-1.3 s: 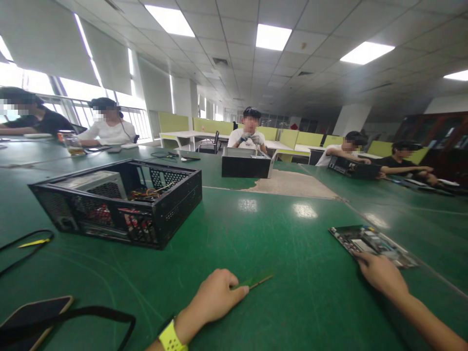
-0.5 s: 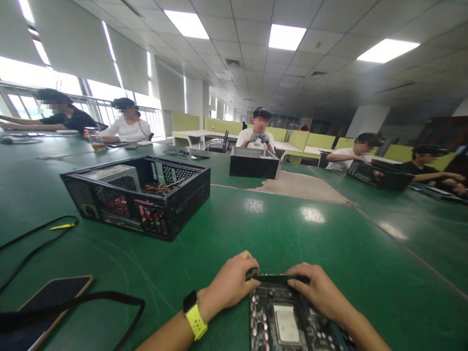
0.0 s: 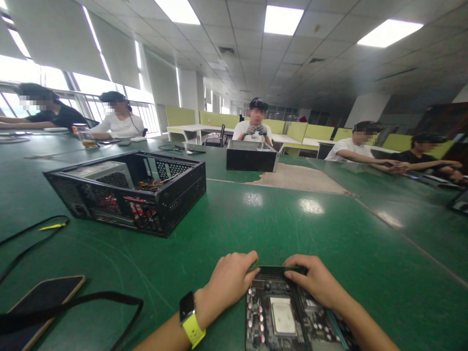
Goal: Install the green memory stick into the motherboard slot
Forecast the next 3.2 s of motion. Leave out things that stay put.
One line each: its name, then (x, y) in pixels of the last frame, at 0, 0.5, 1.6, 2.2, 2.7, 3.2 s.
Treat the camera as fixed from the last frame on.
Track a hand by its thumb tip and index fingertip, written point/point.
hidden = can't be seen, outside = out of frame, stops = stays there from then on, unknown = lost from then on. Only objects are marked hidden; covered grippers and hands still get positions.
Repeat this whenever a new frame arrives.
black motherboard: (294, 314) (294, 314) (294, 314) (299, 313) (365, 232) hidden
green memory stick: (275, 271) (275, 270) (275, 269) (276, 270) (343, 216) hidden
left hand: (258, 273)/(253, 272) (256, 275)/(253, 274) (257, 275)/(253, 272) (235, 246)/(220, 258) stops
right hand: (287, 273)/(284, 275) (288, 276)/(285, 273) (290, 277)/(284, 265) (244, 347)/(232, 329) (342, 241)/(337, 235) unknown

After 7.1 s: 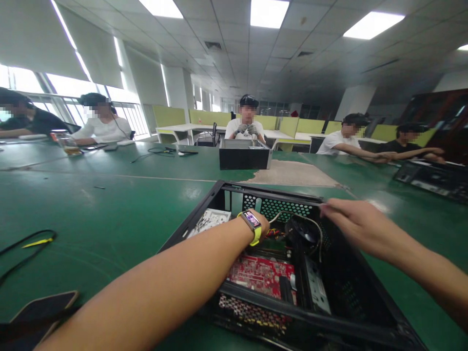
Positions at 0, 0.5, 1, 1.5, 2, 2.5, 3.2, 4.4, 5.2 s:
black motherboard: hidden (361, 223) (361, 223) (361, 223) (361, 223) (361, 223) (361, 223) (361, 223) (287, 305)
open black computer case: (274, 268) (242, 249) (139, 197) (139, 197) (139, 197) (141, 197) (140, 191) (124, 194) (124, 194)
green memory stick: hidden (342, 207) (342, 207) (342, 207) (342, 207) (342, 207) (342, 207) (342, 207) (263, 259)
green memory stick: hidden (360, 248) (237, 218) (261, 278) (259, 279) (259, 272) (262, 274) (257, 266) (260, 260)
right hand: (324, 214)/(321, 222) (328, 251)/(323, 236) (235, 224)/(228, 231) (265, 287)/(259, 285) (264, 286)/(260, 282) (264, 278)/(263, 282) (267, 281)/(265, 285) (311, 231)/(313, 228) (282, 256)/(282, 239)

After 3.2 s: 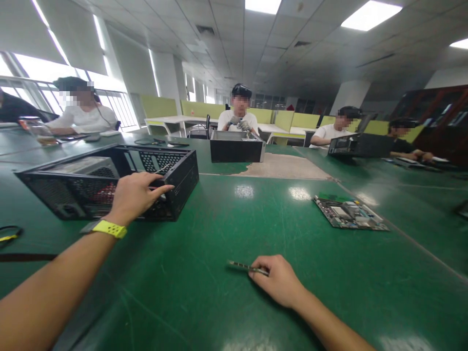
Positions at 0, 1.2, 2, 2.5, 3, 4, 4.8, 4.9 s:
black motherboard: (350, 214) (350, 214) (271, 298) stops
open black computer case: (113, 181) (97, 184) stops
green memory stick: (333, 198) (333, 198) (249, 252) stops
green memory stick: (247, 267) (242, 259) (246, 253) (248, 250) (249, 248) stops
left hand: (174, 186)/(160, 178) (232, 258)/(225, 276) (221, 234)/(215, 231) (232, 257)/(230, 256) (233, 256)/(232, 253) (235, 254)/(231, 253) stops
right hand: (252, 274)/(250, 278) (299, 222)/(302, 220) (268, 249)/(270, 232) (263, 249)/(259, 249) (266, 249)/(263, 251) (268, 247)/(263, 248) (269, 245)/(262, 244) (269, 244)/(263, 243)

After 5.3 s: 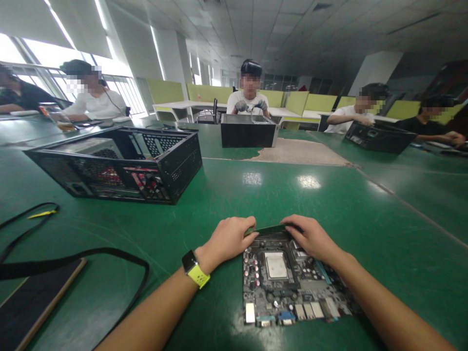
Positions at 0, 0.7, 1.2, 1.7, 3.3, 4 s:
green memory stick: (271, 229) (268, 230) (268, 229) (268, 231) (291, 209) hidden
left hand: (256, 235)/(251, 234) (255, 235)/(250, 234) (256, 237)/(252, 234) (257, 238)/(253, 233) (236, 219)/(224, 228) (238, 218)/(227, 228)
right hand: (288, 228)/(280, 226) (287, 229)/(280, 228) (288, 229)/(281, 227) (287, 229)/(281, 224) (302, 210)/(290, 200) unknown

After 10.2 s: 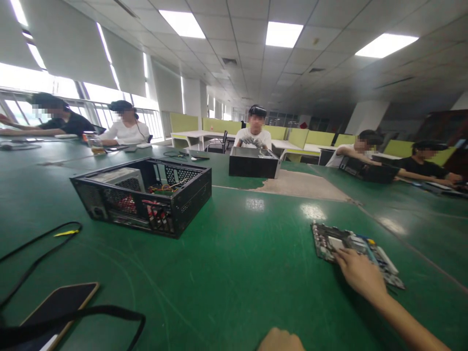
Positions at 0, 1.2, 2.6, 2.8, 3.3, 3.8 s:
black motherboard: (355, 253) (282, 310) stops
green memory stick: (356, 220) (356, 220) (265, 261) stops
green memory stick: hidden (289, 247) (275, 258) stops
left hand: outside (250, 275)/(262, 263) (251, 265)/(250, 264) (253, 262)/(253, 260) (256, 265)/(256, 266) (252, 268)/(252, 267)
right hand: (336, 257)/(334, 254) (289, 254)/(279, 245) (284, 262)/(274, 259) (284, 261)/(274, 261) (289, 263)/(278, 260) (287, 265)/(273, 261)

